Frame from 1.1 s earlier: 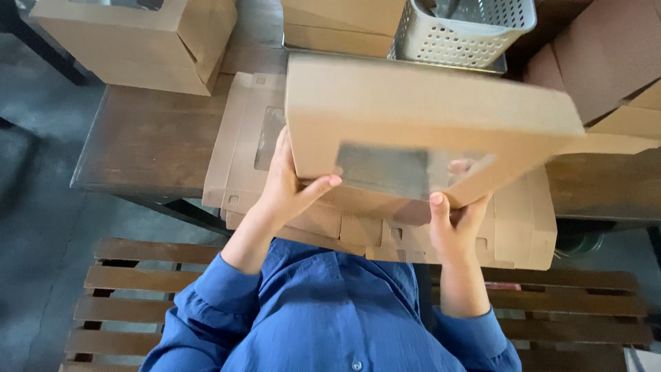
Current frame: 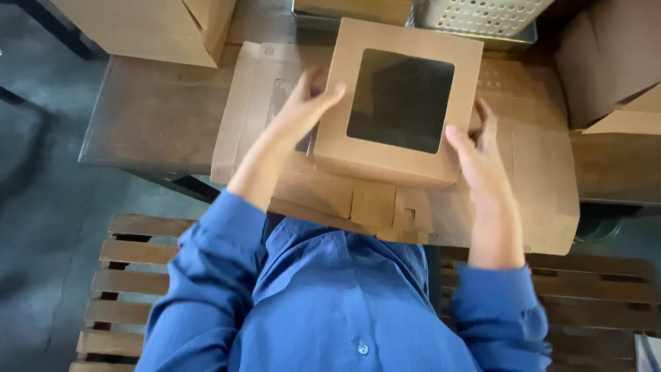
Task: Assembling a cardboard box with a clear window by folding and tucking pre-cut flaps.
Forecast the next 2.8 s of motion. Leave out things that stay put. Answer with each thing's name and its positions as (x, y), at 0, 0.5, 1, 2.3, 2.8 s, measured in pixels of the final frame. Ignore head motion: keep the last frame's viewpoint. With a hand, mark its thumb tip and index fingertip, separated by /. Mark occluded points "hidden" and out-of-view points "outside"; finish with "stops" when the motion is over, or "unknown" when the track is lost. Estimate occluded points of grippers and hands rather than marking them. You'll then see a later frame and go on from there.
assembled cardboard box with clear window: (398, 105) (394, 113) (397, 114) (377, 118) (383, 98)
left hand: (346, 84)/(323, 65) (350, 39)/(332, 44) (370, 132)/(366, 95) (335, 136)/(317, 84) (354, 162)/(350, 130)
right hand: (451, 125)/(480, 99) (447, 76)/(443, 81) (444, 107)/(466, 74) (371, 191)/(367, 197) (432, 178)/(462, 145)

